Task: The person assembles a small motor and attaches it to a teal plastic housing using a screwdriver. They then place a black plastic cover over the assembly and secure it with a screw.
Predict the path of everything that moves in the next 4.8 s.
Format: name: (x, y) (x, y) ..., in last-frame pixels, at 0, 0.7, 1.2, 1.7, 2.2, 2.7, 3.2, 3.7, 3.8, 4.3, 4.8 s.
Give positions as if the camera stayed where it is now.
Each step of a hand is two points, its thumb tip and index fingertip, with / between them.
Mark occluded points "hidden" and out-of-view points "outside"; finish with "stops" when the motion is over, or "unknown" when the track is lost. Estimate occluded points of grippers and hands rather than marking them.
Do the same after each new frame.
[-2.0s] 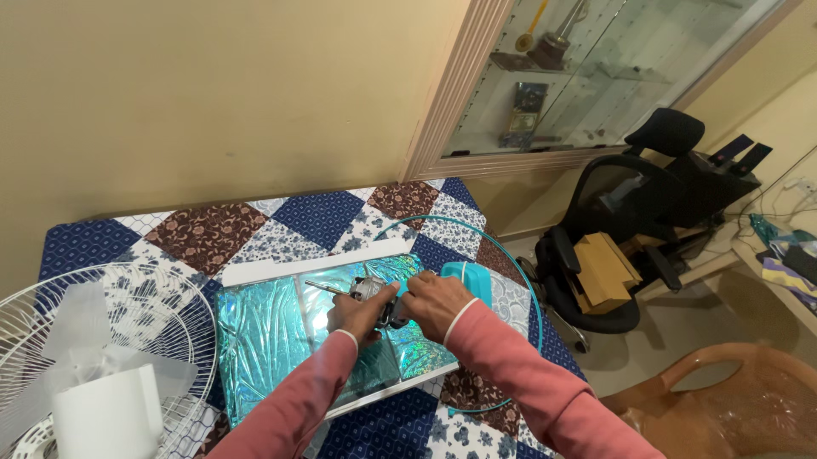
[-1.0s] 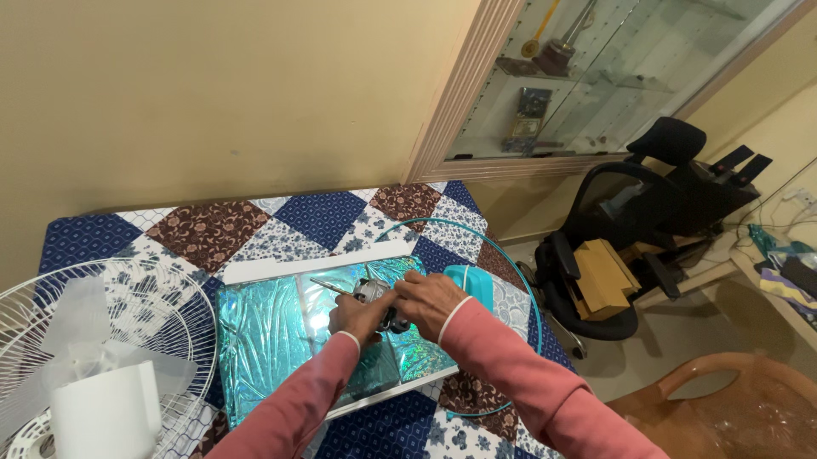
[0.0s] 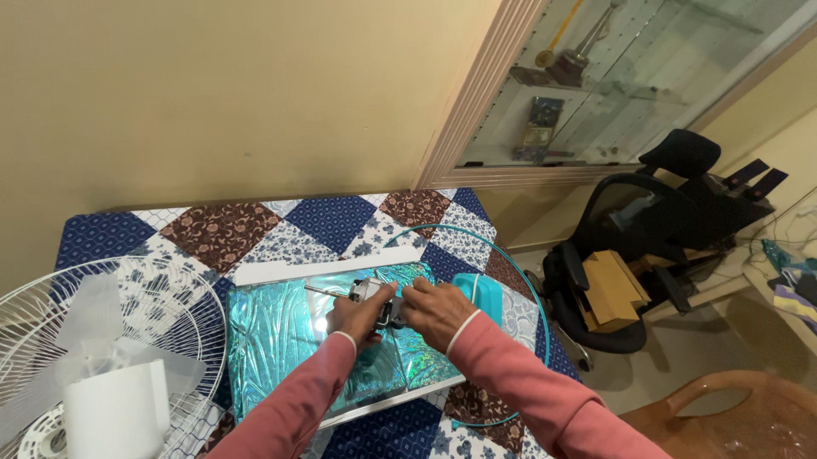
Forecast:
small metal fan motor with shaft and white bracket: (375, 301) (382, 304) (379, 302) (373, 311) (373, 317) (379, 316) (382, 319) (389, 322) stops
yellow-handled screwdriver: hidden hidden hidden (413, 362) (437, 316) (448, 323) (451, 325) (457, 331) stops
left hand: (396, 283)/(378, 308) (404, 293)/(363, 310) (403, 293)/(372, 312) (379, 288)/(380, 314) (384, 300)/(379, 325) (390, 304)/(374, 321) (395, 307)/(380, 321) (404, 310)/(377, 327) (405, 311)/(376, 327) (408, 314)/(378, 324) (407, 320)/(372, 325)
right hand: (411, 314)/(412, 312) (417, 325)/(426, 302) (425, 324)/(428, 325) (406, 355)/(435, 363) (444, 321)/(449, 315) (454, 326)/(456, 320) (456, 328)/(456, 323) (462, 334)/(462, 328) stops

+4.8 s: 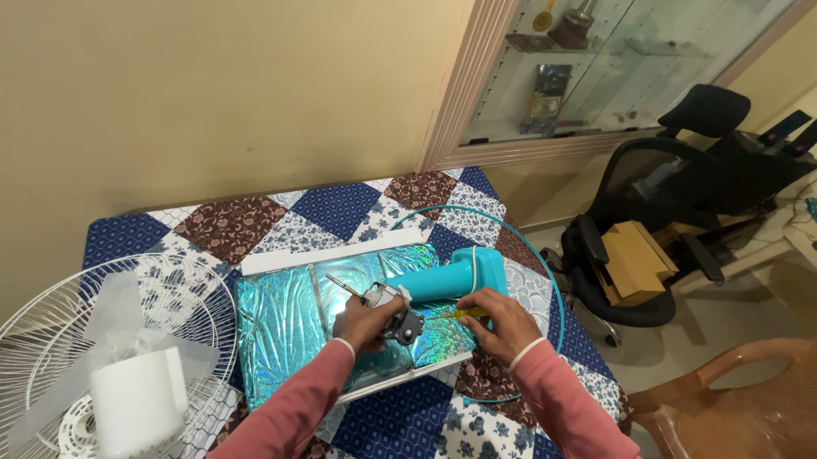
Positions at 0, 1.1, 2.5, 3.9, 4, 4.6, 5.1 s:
small metal fan motor with shaft and white bracket: (389, 312) (388, 311) (384, 306) (375, 306) stops
yellow-handled screwdriver: (460, 314) (433, 317) (423, 312) (421, 307) (419, 308) (419, 310) (410, 305)
left hand: (404, 303)/(374, 311) (406, 303)/(372, 311) (400, 299)/(366, 312) (390, 297)/(366, 314) stops
right hand: (462, 320)/(462, 309) (439, 321)/(444, 321) (436, 315)/(437, 311) (424, 311)/(428, 307) (427, 311)/(431, 312) (422, 311)/(439, 320) (422, 308)/(423, 307)

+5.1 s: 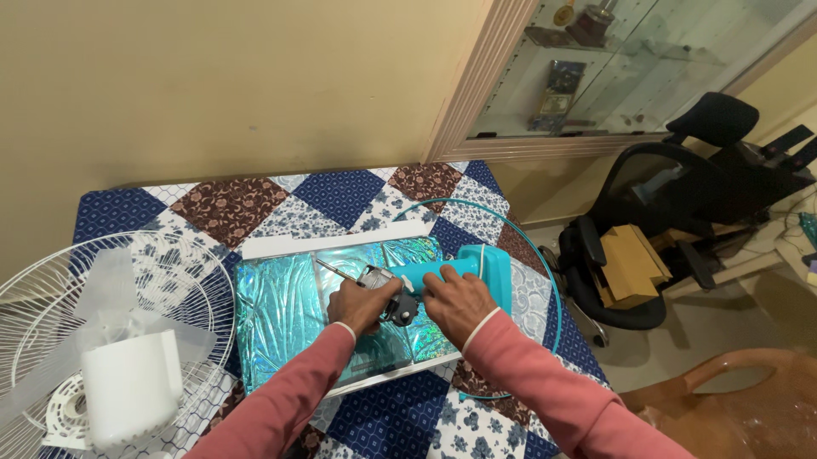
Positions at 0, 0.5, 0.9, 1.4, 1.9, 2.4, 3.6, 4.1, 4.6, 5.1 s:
small metal fan motor with shaft and white bracket: (386, 293) (383, 294) (377, 293) (365, 301) (360, 309) (356, 310) (352, 308) (360, 309) (362, 304) (381, 306)
yellow-handled screwdriver: (421, 297) (423, 298) (437, 293) (437, 292) (402, 325) (406, 322) (399, 308) (402, 310) (405, 313) (447, 307)
left hand: (400, 284)/(378, 303) (398, 283)/(377, 304) (385, 279)/(374, 297) (371, 276)/(371, 292) (368, 294)/(365, 297) (357, 286)/(363, 295) (356, 280)/(367, 303) (361, 283)/(369, 298) (363, 282)/(367, 293) (391, 285)/(381, 308)
right hand: (434, 300)/(435, 299) (431, 296)/(442, 298) (439, 298)/(444, 289) (441, 293)/(445, 289) (392, 338)/(388, 330) (392, 337)/(385, 313) (387, 315)/(377, 302) (387, 323)/(380, 303) (390, 329)/(389, 301) (441, 312)/(443, 304)

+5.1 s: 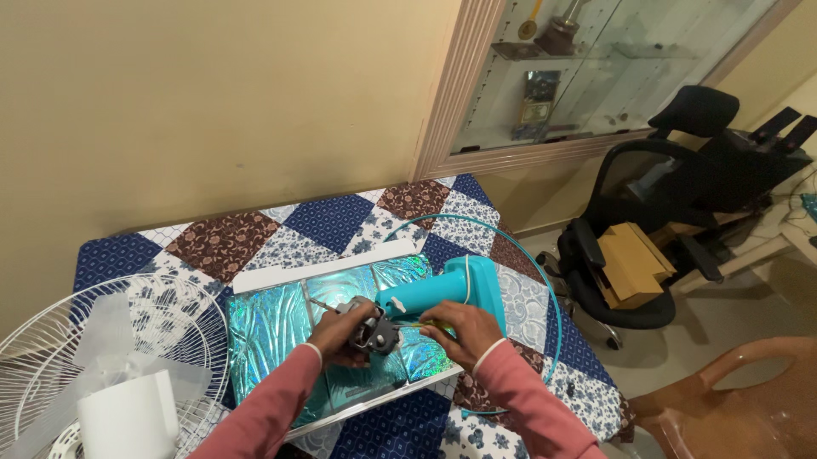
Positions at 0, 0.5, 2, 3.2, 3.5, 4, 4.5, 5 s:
small metal fan motor with shaft and white bracket: (368, 329) (378, 330) (388, 332) (362, 314) (364, 316) stops
yellow-handled screwdriver: (429, 325) (432, 334) (417, 325) (410, 316) (407, 317) (407, 318) (400, 318) (397, 317)
left hand: (375, 307)/(369, 331) (387, 315)/(371, 331) (401, 319)/(381, 342) (370, 301)/(351, 323) (376, 303)/(355, 328) stops
right hand: (423, 330)/(425, 322) (440, 341)/(437, 330) (434, 336)/(441, 337) (423, 323)/(423, 316) (419, 319)/(417, 313) (421, 323)/(419, 316) (412, 323)/(409, 316) (410, 320)/(413, 317)

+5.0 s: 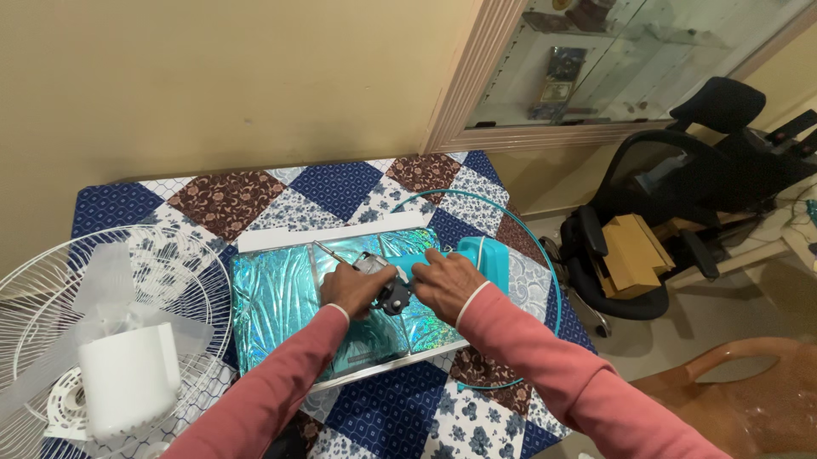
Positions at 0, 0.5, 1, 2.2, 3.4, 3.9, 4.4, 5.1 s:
small metal fan motor with shaft and white bracket: (380, 282) (380, 282) (380, 282) (374, 279) (322, 297) (312, 300) (310, 300) (321, 288)
yellow-handled screwdriver: (411, 286) (412, 286) (413, 285) (411, 284) (362, 301) (351, 309) (391, 315) (386, 280)
left hand: (393, 272)/(367, 292) (392, 272)/(367, 294) (393, 275)/(368, 294) (382, 267)/(360, 289) (313, 292)/(316, 283) (307, 286)/(308, 271) (313, 278)/(303, 282) (316, 256)/(328, 297)
right hand: (424, 289)/(426, 287) (427, 291)/(429, 288) (422, 292)/(438, 292) (416, 277)/(431, 293) (342, 337)/(346, 305) (332, 347)/(340, 316) (369, 340)/(377, 320) (371, 300)/(378, 287)

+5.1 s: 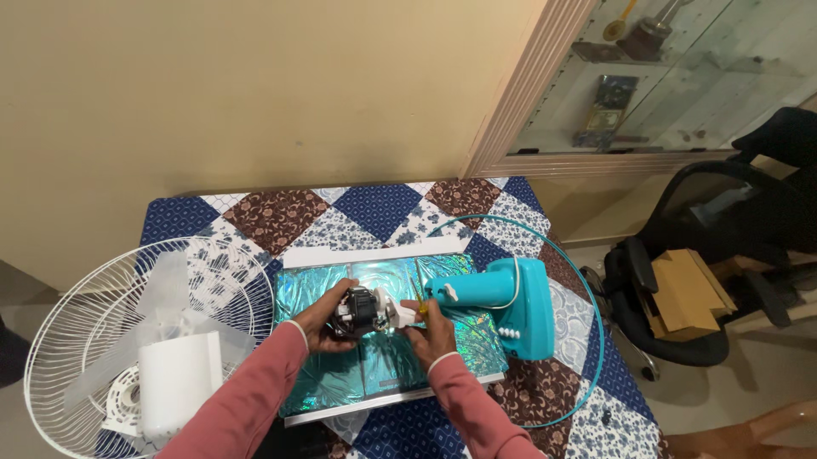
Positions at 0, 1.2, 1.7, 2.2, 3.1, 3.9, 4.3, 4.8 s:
small metal fan motor with shaft and white bracket: (359, 310) (348, 301) (351, 296) (351, 298) (355, 279) (360, 314) stops
yellow-handled screwdriver: (423, 306) (416, 288) (418, 287) (419, 293) (426, 283) (421, 295) (415, 295) (399, 274)
left hand: (355, 278)/(364, 320) (324, 289)/(335, 334) (323, 290)/(332, 325) (358, 301)/(347, 298) (356, 305)/(348, 263) (336, 315)/(340, 314) (331, 319)/(333, 318) (330, 328)/(337, 320)
right hand: (407, 325)/(414, 313) (398, 304)/(410, 299) (399, 308)/(411, 301) (404, 314)/(414, 305) (404, 307)/(418, 293) (405, 315)/(414, 303) (399, 315)/(406, 301) (387, 293)/(398, 282)

